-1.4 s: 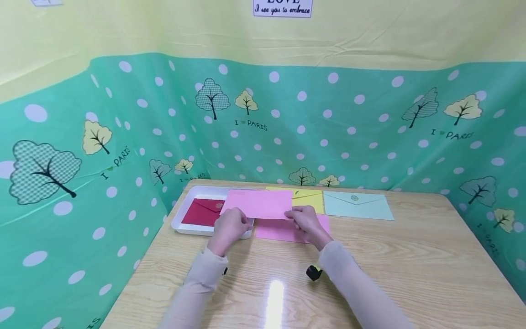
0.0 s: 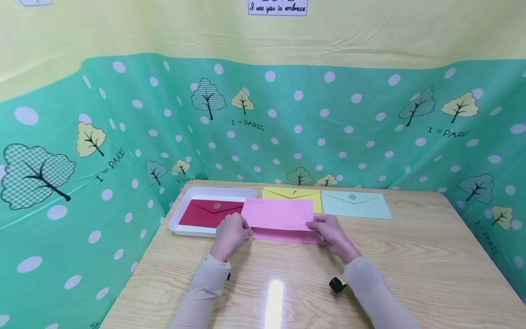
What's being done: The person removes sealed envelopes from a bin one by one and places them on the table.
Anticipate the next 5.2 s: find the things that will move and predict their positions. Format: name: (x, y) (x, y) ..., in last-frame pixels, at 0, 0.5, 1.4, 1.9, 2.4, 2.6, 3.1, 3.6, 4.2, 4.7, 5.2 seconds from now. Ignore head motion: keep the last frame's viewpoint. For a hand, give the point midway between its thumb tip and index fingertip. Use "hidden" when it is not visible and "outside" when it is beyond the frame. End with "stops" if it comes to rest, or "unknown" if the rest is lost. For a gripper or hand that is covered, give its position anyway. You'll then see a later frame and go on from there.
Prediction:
pink envelope: (278, 214) (288, 217) (305, 221) (316, 223) (328, 224) (334, 225) (346, 230) (356, 229) (365, 231) (370, 232) (371, 234)
right hand: (304, 226) (317, 230) (336, 232) (347, 237) (361, 238) (367, 240) (381, 245) (394, 244) (405, 243) (411, 244) (412, 245)

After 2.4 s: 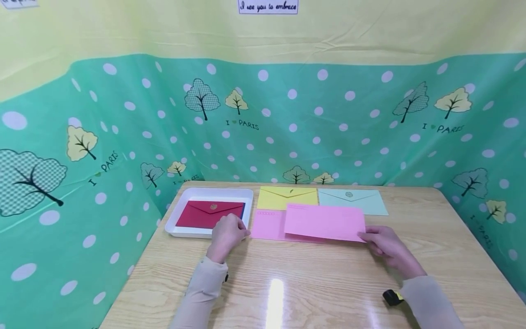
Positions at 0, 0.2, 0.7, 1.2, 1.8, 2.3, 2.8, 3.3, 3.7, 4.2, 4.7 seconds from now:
pink envelope: (325, 222) (330, 223) (342, 227) (352, 226) (361, 228) (366, 229) stops
right hand: (357, 235) (363, 237) (377, 242) (390, 240) (400, 240) (407, 241) (408, 241) (409, 241) (410, 239) (411, 235) (406, 238)

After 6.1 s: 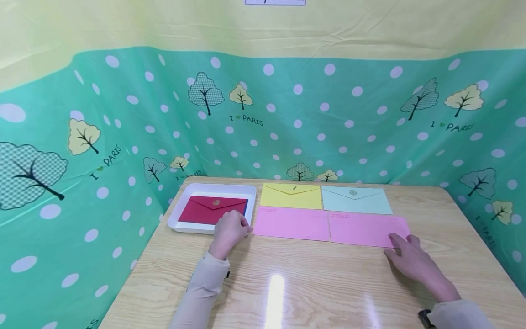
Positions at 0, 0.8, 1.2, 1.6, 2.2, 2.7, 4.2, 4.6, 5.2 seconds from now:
left hand: (247, 231) (247, 232) (247, 232) (249, 231) (239, 215) (222, 197) unknown
right hand: (388, 244) (389, 243) (392, 241) (394, 235) (374, 224) (348, 202) (240, 200) (235, 209) (235, 212)

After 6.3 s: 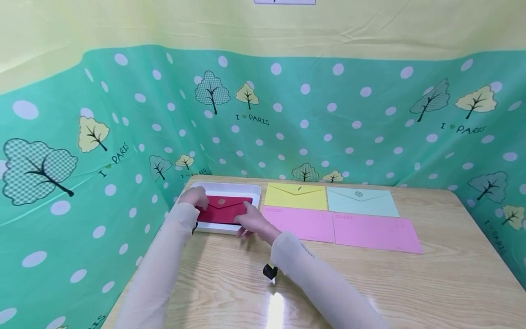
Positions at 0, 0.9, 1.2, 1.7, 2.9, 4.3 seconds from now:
red envelope with gold seal: (219, 209) (216, 209) (217, 209) (220, 207) (230, 209) (255, 215)
left hand: (199, 206) (198, 207) (197, 208) (198, 205) (232, 223) (232, 225)
right hand: (237, 211) (236, 209) (237, 213) (241, 212) (254, 216) (281, 224)

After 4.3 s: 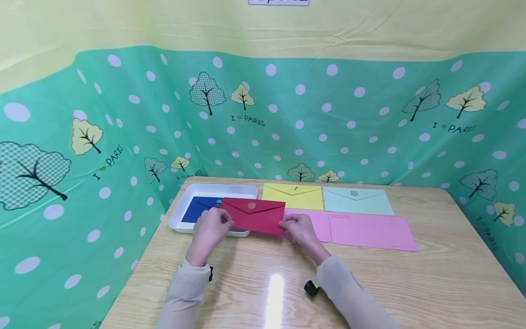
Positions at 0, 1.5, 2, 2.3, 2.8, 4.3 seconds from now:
red envelope with gold seal: (251, 216) (268, 221) (272, 223) (272, 226) (278, 230) (289, 251)
right hand: (277, 224) (300, 230) (304, 232) (305, 235) (311, 239) (326, 259)

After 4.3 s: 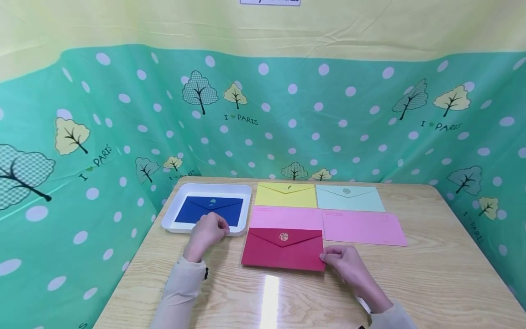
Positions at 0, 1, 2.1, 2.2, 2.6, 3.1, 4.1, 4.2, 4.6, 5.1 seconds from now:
left hand: (224, 234) (223, 234) (224, 234) (224, 234) (224, 234) (224, 234) (224, 233) (224, 234) (224, 233) (218, 222)
right hand: (319, 256) (320, 266) (327, 266) (329, 265) (327, 270) (321, 283) (321, 282) (321, 282) (321, 282) (323, 259)

